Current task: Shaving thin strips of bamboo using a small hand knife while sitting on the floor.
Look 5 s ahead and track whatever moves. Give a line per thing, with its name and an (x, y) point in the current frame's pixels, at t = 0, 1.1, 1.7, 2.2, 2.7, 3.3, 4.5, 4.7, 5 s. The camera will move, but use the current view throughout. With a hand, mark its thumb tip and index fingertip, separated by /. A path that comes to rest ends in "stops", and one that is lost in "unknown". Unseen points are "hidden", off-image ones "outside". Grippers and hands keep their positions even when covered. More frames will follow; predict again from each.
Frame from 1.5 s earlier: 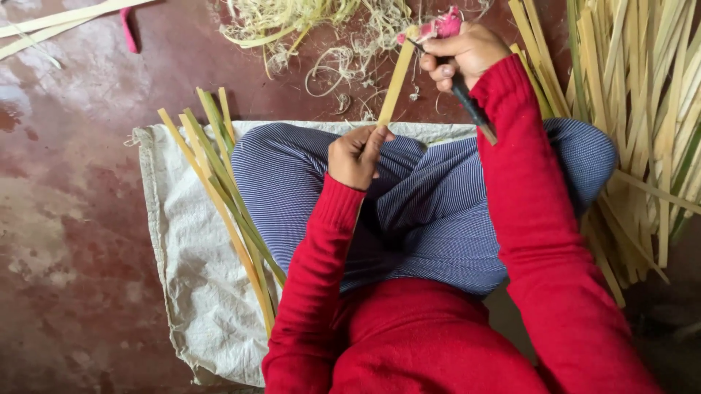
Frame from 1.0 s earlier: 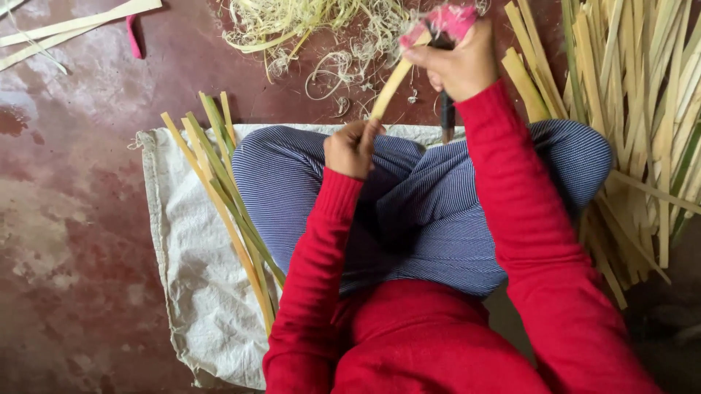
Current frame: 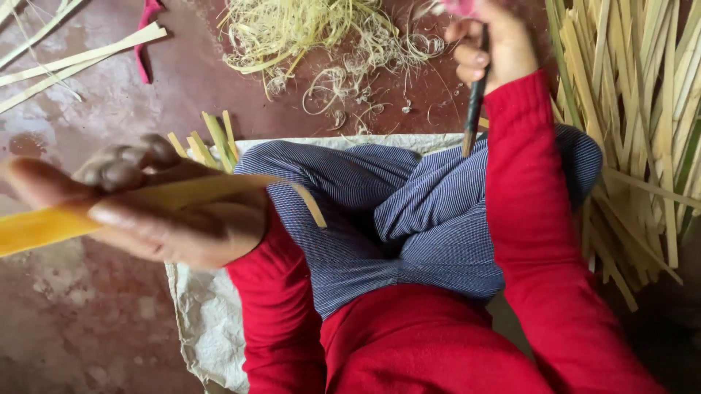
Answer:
small black-handled knife: (479, 82) (444, 101) (437, 108) (425, 138) (430, 133) stops
pale yellow bamboo strip: (142, 202) (390, 91) (372, 84) (380, 87) stops
left hand: (167, 164)/(141, 136) (426, 206)/(427, 183) (363, 117)/(380, 107) (375, 118)/(392, 89) (388, 116)/(379, 138) (385, 117)/(388, 121) (384, 117)/(385, 121) (386, 113)/(382, 126) (387, 112)/(385, 121)
right hand: (466, 5)/(451, 6) (435, 39)/(440, 29) (422, 58)/(418, 59) (383, 105)/(382, 111) (393, 107)/(389, 107) (392, 105)/(379, 98) (384, 105)/(378, 97) (387, 103)/(382, 99) (388, 103)/(388, 109)

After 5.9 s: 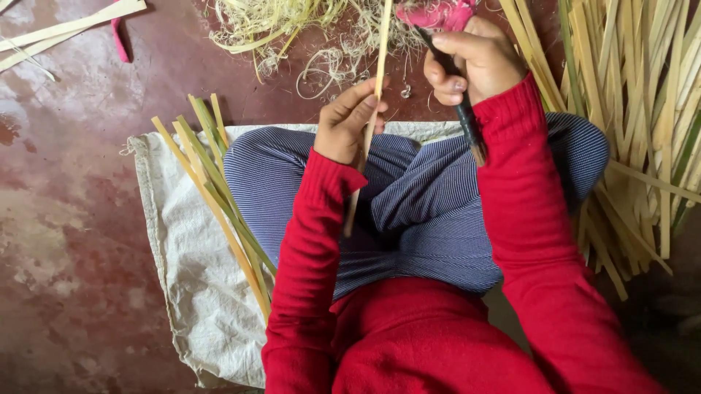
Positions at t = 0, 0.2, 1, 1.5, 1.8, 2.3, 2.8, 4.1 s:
small black-handled knife: (460, 96) (448, 113) (481, 79) (511, 51) (543, 25) (459, 74) (433, 87) (511, 37)
pale yellow bamboo strip: (379, 85) (381, 84) (407, 92) (388, 91) (338, 88) (357, 69) (387, 68) (402, 100)
left hand: (375, 102)/(381, 78) (375, 97)/(377, 74) (380, 139)/(389, 124) (303, 207)/(312, 195) (285, 196)/(288, 184) (352, 111)/(360, 98) (374, 104)/(375, 106) (281, 240)/(287, 226)
right hand: (440, 41)/(444, 49) (414, 75)/(388, 40) (462, 18)/(444, 6) outside outside (440, 14)/(439, 12) (397, 47)/(412, 52) outside

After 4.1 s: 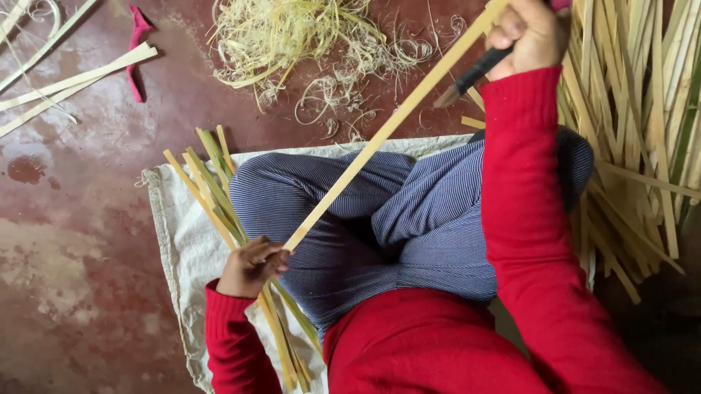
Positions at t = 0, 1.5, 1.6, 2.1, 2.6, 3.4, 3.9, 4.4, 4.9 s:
small black-handled knife: (487, 62) (472, 86) (465, 88) (459, 95) (468, 139) (656, 243) (608, 234) (542, 233) hidden
pale yellow bamboo strip: (389, 126) (214, 232) (212, 248) (232, 246) hidden hidden hidden hidden hidden
left hand: (284, 262)/(289, 249) (203, 211)/(212, 210) (196, 222)/(203, 221) (231, 205)/(197, 204) (373, 103)/(375, 111) (311, 144)/(289, 119) (335, 260)/(362, 244) (381, 157)/(362, 167) (337, 151)/(311, 173)
right hand: outside (482, 8)/(488, 5) (465, 16)/outside (428, 71)/(433, 19) (437, 84)/(404, 78) outside (667, 193)/(645, 180) (576, 184)/(563, 195) (564, 170)/(564, 178)

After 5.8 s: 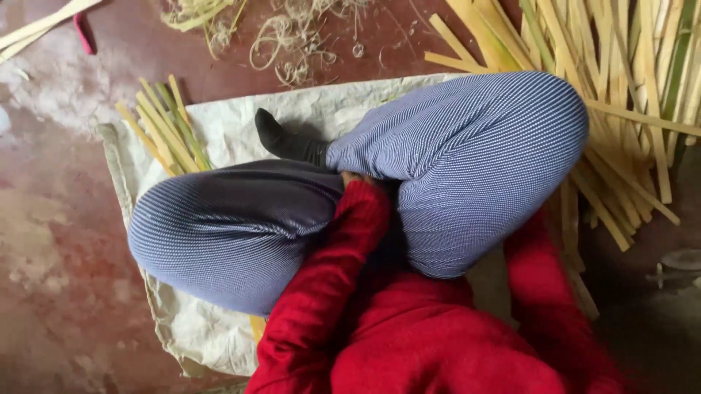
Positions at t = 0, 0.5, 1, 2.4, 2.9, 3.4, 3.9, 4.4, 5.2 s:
small black-handled knife: hidden hidden (587, 109) outside outside (362, 12) (324, 68) (329, 87) (335, 83)
yellow-green bamboo strip: hidden hidden hidden (551, 6) (443, 23) (288, 47) (261, 54) (264, 53) (266, 47)
left hand: (380, 194)/(366, 194) (365, 206)/(359, 207) (358, 225)/(356, 194) (353, 204)/(344, 160) (327, 153)/(307, 106) (291, 84)/(302, 68) (263, 72)/(280, 52) (271, 76)/(277, 70) (283, 72)/(293, 81)
right hand: (550, 111)/(552, 120) (565, 103)/(567, 111) (569, 104)/(589, 97) outside unknown

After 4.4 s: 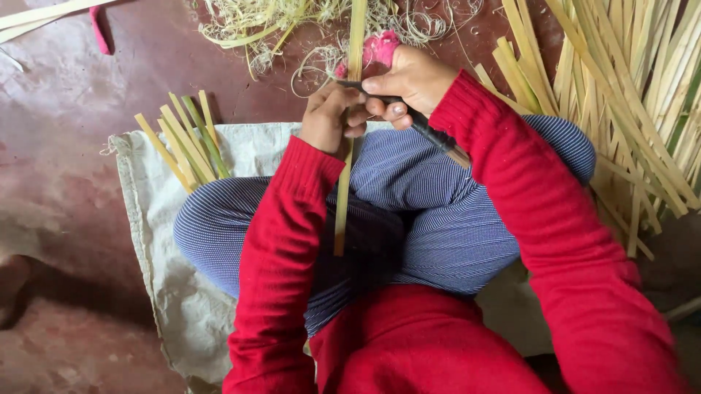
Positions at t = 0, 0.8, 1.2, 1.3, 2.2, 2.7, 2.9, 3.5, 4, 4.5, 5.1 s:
small black-handled knife: (414, 114) (419, 110) (413, 106) (410, 107) hidden hidden hidden hidden (582, 93) (403, 118) (407, 126)
yellow-green bamboo strip: (354, 74) (355, 70) (353, 67) (352, 68) (348, 84) (334, 88) (333, 89) (335, 89) (333, 90) (342, 79) (347, 83)
bunch of yellow bamboo strips: (548, 101) (548, 101) (548, 101) (548, 101) (546, 111) (589, 128) (601, 132) (591, 130) (583, 107) stops
left hand: (352, 96)/(359, 92) (364, 94)/(369, 103) (366, 85)/(364, 113) (365, 88)/(360, 115) (350, 91)/(364, 92) (340, 96)/(358, 96) (340, 96)/(357, 97) (344, 99)/(360, 100) (338, 100)/(356, 105) (343, 106)/(349, 85) (355, 109)/(359, 101)
right hand: (368, 85)/(361, 79) (369, 81)/(368, 87) (370, 74)/(370, 82) (368, 77)/(367, 83) (573, 118)/(596, 99) (600, 94)/(622, 91) (648, 104)/(672, 111) (596, 151)/(599, 179) (572, 51)/(566, 31) (374, 84)/(360, 71) (363, 98)/(353, 93)

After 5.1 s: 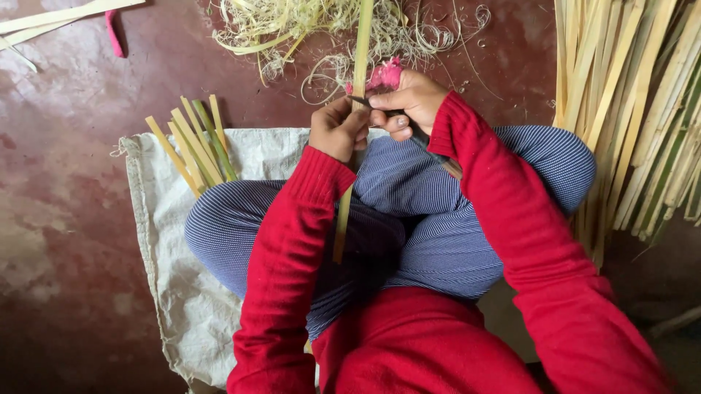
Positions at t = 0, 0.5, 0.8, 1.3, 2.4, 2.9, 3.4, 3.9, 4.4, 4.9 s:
small black-handled knife: (416, 130) (417, 133) (421, 133) (418, 128) (416, 147) (420, 142) (417, 136) (406, 143) stops
yellow-green bamboo strip: (359, 85) (362, 88) (364, 87) (365, 86) (367, 94) (369, 96) (368, 90) (359, 84) stops
left hand: (365, 111)/(370, 104) (369, 112)/(373, 96) (371, 112)/(373, 111) (372, 105)/(370, 118) (365, 120)/(369, 121) (375, 120)/(372, 139) (377, 124)/(372, 142) (356, 117)/(362, 117) (361, 120)/(363, 119) (364, 117)/(357, 123)
right hand: (374, 101)/(365, 95) (375, 104)/(360, 96) (379, 105)/(369, 102) (378, 98)/(377, 101) (371, 115)/(370, 113) (372, 111)/(376, 119) (373, 95)/(377, 101) (369, 110)/(369, 107) (363, 112)/(364, 111) (362, 110)/(371, 113)

